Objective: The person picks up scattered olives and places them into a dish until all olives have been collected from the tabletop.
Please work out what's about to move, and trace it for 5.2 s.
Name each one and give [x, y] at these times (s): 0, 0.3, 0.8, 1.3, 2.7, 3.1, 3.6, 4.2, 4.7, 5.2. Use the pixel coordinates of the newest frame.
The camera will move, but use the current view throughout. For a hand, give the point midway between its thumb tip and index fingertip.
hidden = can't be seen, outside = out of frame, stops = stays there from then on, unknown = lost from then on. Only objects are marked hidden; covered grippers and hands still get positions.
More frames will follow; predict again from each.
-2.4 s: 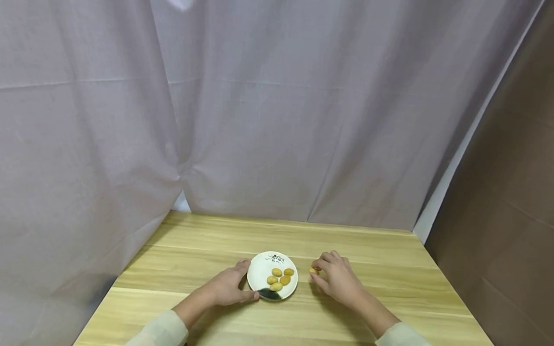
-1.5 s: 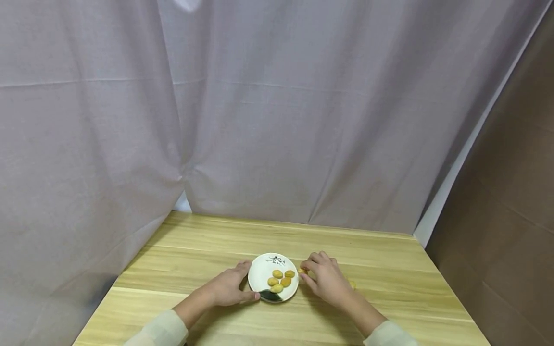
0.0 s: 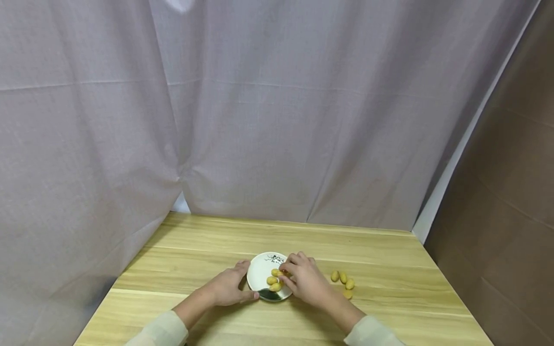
yellow olive: [283, 272] [275, 276] [267, 283] [262, 288] stops
right hand: [289, 273] [283, 277] [275, 283] [271, 289] [272, 287] [275, 285] [289, 279] [310, 273] [325, 276] [336, 281]

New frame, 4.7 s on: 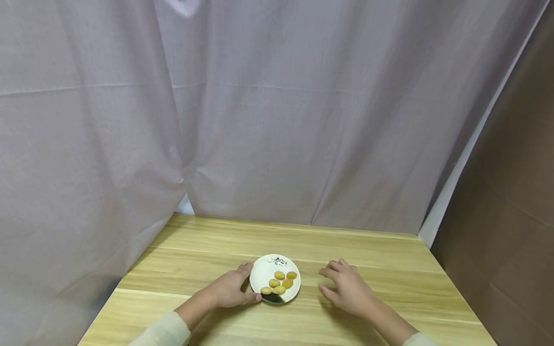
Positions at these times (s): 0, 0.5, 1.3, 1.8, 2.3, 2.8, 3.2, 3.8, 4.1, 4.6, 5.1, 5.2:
yellow olive: [350, 298] [350, 298] [350, 298] [350, 297] [351, 296] [349, 293] [343, 287] [333, 279] [330, 278] [322, 276] [315, 273] [314, 273]
right hand: [328, 279] [340, 284] [352, 295] [354, 301] [356, 299] [352, 294] [346, 287] [338, 282] [334, 280] [327, 277] [322, 274] [321, 274]

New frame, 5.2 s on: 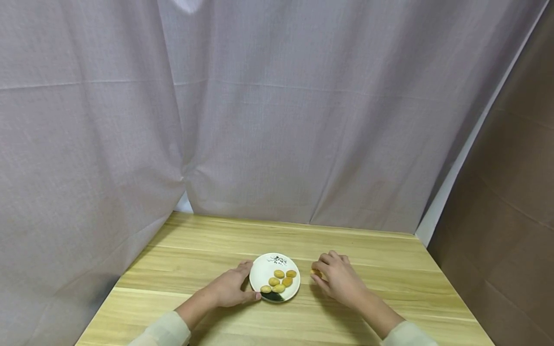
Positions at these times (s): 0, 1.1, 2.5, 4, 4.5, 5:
yellow olive: [314, 272] [300, 268] [289, 266] [285, 267] stops
right hand: [321, 273] [307, 268] [295, 266] stops

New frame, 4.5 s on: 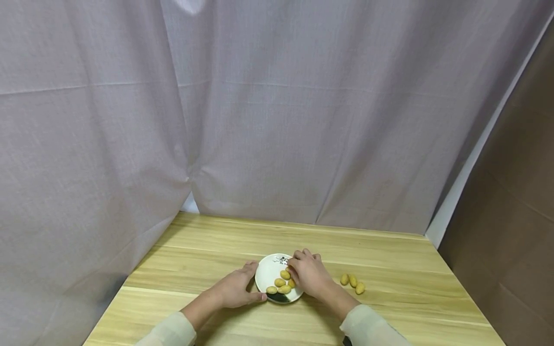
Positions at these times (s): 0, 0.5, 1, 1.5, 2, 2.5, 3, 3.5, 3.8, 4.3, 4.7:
right hand: [298, 268] [299, 267] [309, 266] [324, 269] [334, 272] [346, 273] [352, 277] [351, 279] stops

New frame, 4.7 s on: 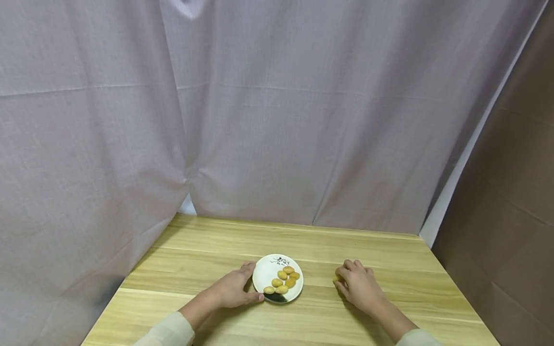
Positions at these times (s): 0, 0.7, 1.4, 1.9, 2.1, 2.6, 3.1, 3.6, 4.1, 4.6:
yellow olive: [337, 278] [329, 276] [318, 276] [311, 272] [308, 272] [299, 271] [293, 279] [292, 287] stops
right hand: [345, 280] [336, 277] [324, 276] [318, 273] [315, 272] [304, 271] [299, 279] [300, 287] [301, 288] [307, 281]

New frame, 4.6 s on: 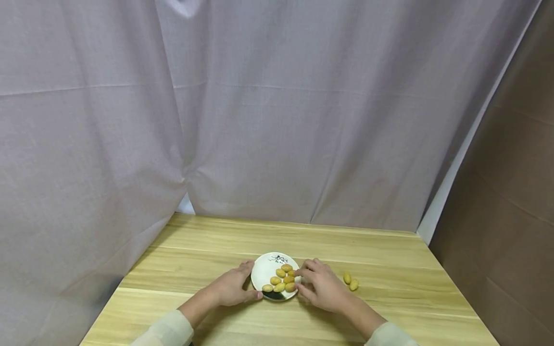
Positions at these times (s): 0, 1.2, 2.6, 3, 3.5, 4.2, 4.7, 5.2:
yellow olive: [347, 278] hidden [348, 277] [347, 276] [345, 275] [336, 271] [327, 268] [317, 265]
right hand: [305, 278] [340, 275] [354, 279] [353, 276] [353, 277] [344, 272] [334, 268] [324, 266]

